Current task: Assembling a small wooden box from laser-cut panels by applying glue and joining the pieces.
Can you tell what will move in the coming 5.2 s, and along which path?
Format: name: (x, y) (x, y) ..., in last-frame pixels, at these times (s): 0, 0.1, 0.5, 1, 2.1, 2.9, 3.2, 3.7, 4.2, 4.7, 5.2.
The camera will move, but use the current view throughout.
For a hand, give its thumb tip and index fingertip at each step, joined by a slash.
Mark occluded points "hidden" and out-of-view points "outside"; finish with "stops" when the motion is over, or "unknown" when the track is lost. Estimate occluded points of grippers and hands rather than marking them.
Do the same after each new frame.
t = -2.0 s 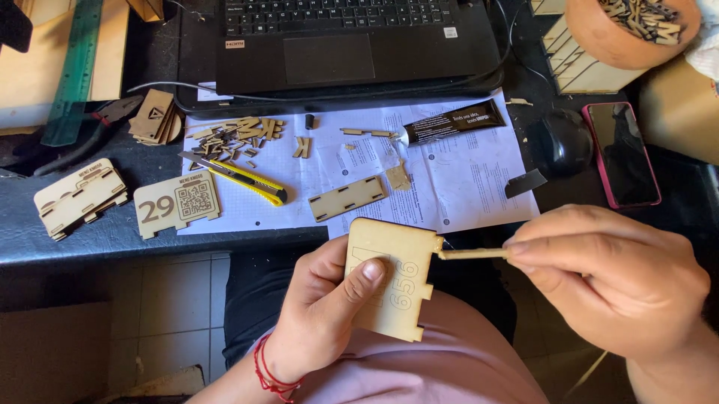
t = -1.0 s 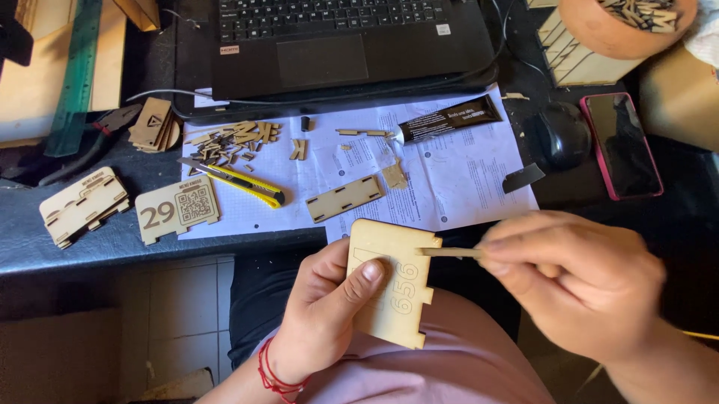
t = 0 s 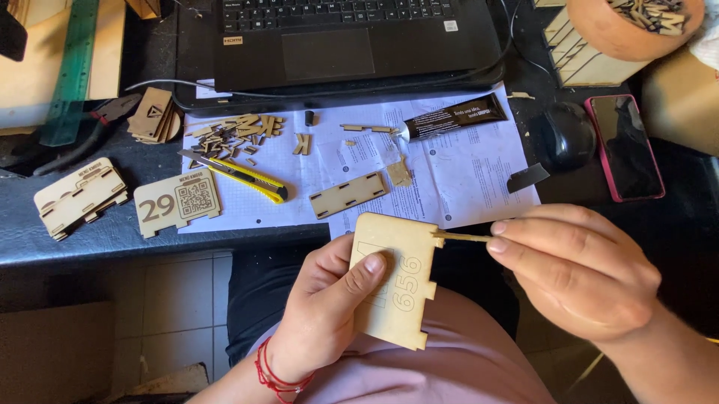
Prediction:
thin wooden glue stick: (464, 237) (470, 240) (470, 253) (470, 251) (498, 240) (447, 278) (427, 292) (451, 289) (469, 292) (465, 277) (465, 278)
left hand: (378, 262)/(398, 256) (379, 263)/(398, 258) (383, 268)/(399, 268) (391, 273)/(395, 283) (388, 271)/(404, 271) (383, 260)/(405, 253) (384, 261)/(405, 249) (377, 261)/(395, 255) (380, 260)/(399, 253) (384, 264)/(400, 254) (385, 262)/(399, 264)
right hand: (497, 241)/(493, 244) (503, 242)/(500, 246) (505, 253)/(508, 252) (509, 245)/(510, 243) (537, 257)/(532, 242) (468, 290)/(473, 280) (456, 296)/(454, 283) (477, 284)/(474, 281) (498, 288)/(503, 285) (516, 286)/(495, 275) (498, 277)/(491, 274)

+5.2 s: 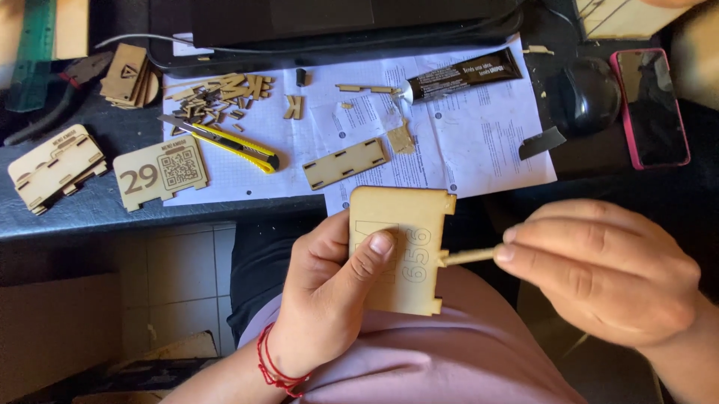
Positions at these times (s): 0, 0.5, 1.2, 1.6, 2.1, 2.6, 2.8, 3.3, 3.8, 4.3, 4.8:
wooden panel engraved 656: (397, 249) (395, 249) (396, 245) (386, 244) (389, 250) (386, 249) (389, 250) (392, 246) (388, 247) (394, 252) (382, 248)
thin wooden glue stick: (471, 256) (467, 269) (425, 309) (440, 299) (448, 317) (437, 300) (445, 302) (457, 326) (466, 297) (440, 311) (457, 304)
left hand: (382, 238)/(398, 241) (381, 235)/(391, 246) (378, 228)/(397, 222) (369, 229)/(387, 220) (371, 244)/(385, 242) (370, 248)/(384, 243) (370, 245)/(384, 246) (374, 235)/(391, 226) (370, 230)/(391, 216) (376, 230)/(398, 227) (365, 233)/(385, 221)
right hand: (508, 255)/(500, 252) (505, 266)/(499, 263) (460, 307)/(455, 300) (480, 308)/(465, 293) (484, 317)/(476, 305) (477, 295)/(460, 290) (485, 297)/(470, 290) (484, 325)/(486, 311) (499, 300)/(494, 293) (463, 311)/(467, 306) (486, 304)/(488, 295)

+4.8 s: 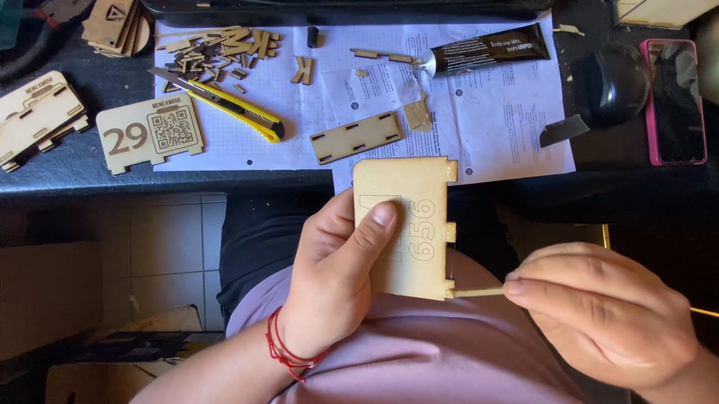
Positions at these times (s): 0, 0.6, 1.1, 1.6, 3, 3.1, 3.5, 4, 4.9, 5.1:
wooden panel engraved 656: (402, 228) (394, 219) (402, 226) (391, 224) (266, 248) (274, 243) (318, 209) (299, 215) stops
thin wooden glue stick: (479, 292) (462, 290) (498, 273) (540, 250) (473, 167) (474, 174) (481, 126) (435, 89) (429, 80) (430, 83)
left hand: (386, 211)/(405, 199) (379, 208)/(395, 200) (388, 214)/(401, 217) (373, 209)/(391, 201) (204, 269)/(243, 251) (225, 258)/(248, 245) (269, 239)/(294, 211) (262, 241)/(273, 218) stops
right hand: (510, 293)/(514, 284) (503, 289)/(497, 283) (535, 271)/(533, 269) (576, 235)/(573, 238) (496, 190)/(498, 173) (492, 200)/(498, 180) (501, 145)/(504, 141) (445, 103)/(451, 102) (442, 94)/(442, 93) (449, 89)/(448, 90)

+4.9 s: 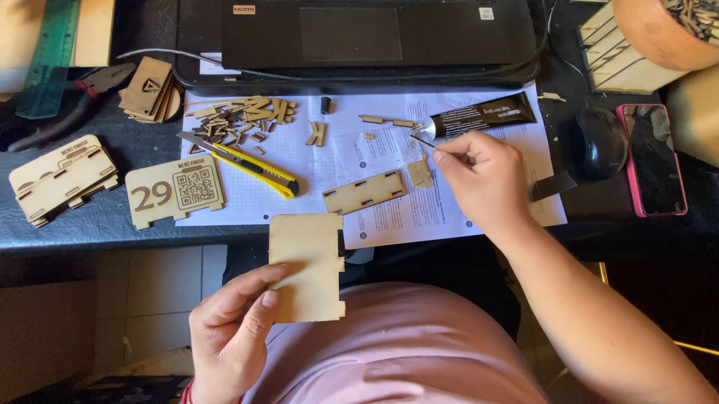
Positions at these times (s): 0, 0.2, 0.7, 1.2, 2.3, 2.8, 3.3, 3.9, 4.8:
wooden panel engraved 656: (306, 268) (306, 269) (336, 281) (356, 282) (368, 285) (348, 284) (344, 282) (334, 283) (337, 280)
thin wooden glue stick: (426, 143) (427, 144) (467, 212) (422, 257) (440, 239) (432, 165) (426, 106) (419, 133) (421, 129)
left hand: (273, 295)/(282, 272) (273, 297)/(281, 273) (314, 292)/(313, 280) (335, 301)/(334, 288) (343, 301)/(343, 293) (327, 300)/(327, 291) (321, 297)/(322, 290) stops
right hand: (437, 154)/(438, 153) (444, 150)/(443, 150) (489, 236)/(502, 231) (454, 266)/(445, 262) (466, 249)/(461, 244) (458, 117)/(449, 116) (450, 106)/(442, 104) (447, 116)/(423, 120) (443, 111)/(427, 115)

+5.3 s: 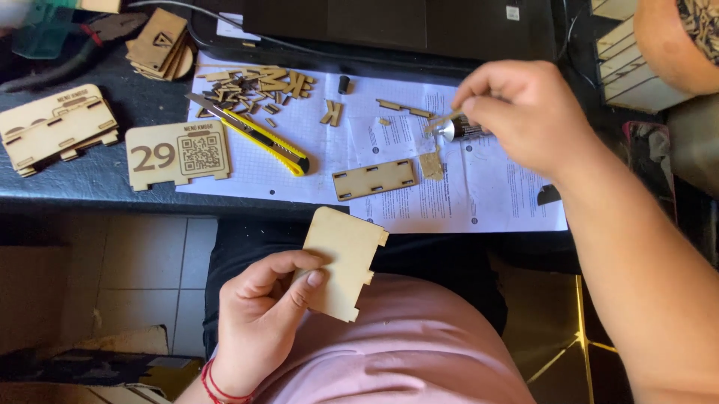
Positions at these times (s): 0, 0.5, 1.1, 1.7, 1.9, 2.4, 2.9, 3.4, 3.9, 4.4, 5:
thin wooden glue stick: (446, 119) (460, 191) (420, 253) (459, 183) (462, 162) (461, 84) (480, 92) (441, 150) (438, 143) (451, 136) (503, 125)
right hand: (467, 105)/(453, 108) (491, 193)/(482, 205) (442, 270)/(442, 268) (483, 198)/(477, 200) (483, 174)/(478, 172) (482, 88)/(477, 82) (503, 112)/(500, 104) (454, 160)/(453, 157) (451, 155)/(449, 154) (469, 149)/(468, 146) (511, 133)/(528, 119)

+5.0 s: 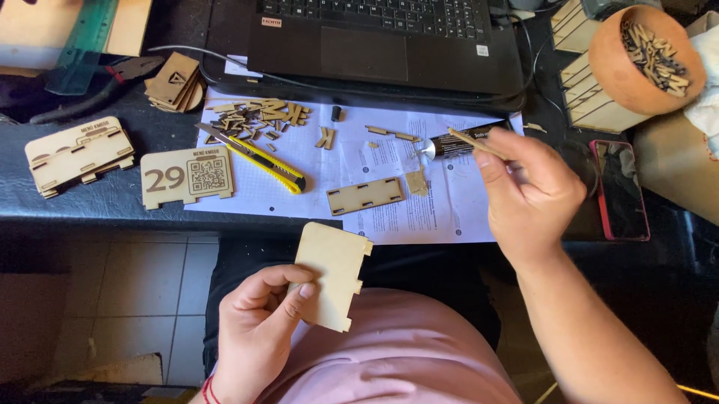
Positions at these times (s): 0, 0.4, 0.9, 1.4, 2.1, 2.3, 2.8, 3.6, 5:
wooden panel engraved 656: (328, 275) (331, 273) (350, 261) (360, 260) (365, 260) stops
thin wooden glue stick: (474, 143) (586, 8) (437, 283) (412, 275) (413, 275) (417, 281) (423, 280) (419, 280) (456, 299)
left hand: (309, 289)/(310, 281) (311, 285)/(312, 278) (327, 276)/(329, 268) (337, 276)/(336, 270) (341, 279)/(340, 273) (341, 278)/(339, 272) (343, 279)/(344, 273) (345, 279)/(346, 272) (344, 275)/(339, 268)
right hand: (481, 149)/(494, 137) (609, 36)/(616, 51) (463, 283)/(470, 285) (431, 282)/(437, 279) (433, 276)/(436, 278) (437, 281)/(440, 284) (440, 277)/(450, 277) (438, 279)/(445, 278) (474, 301)/(473, 294)

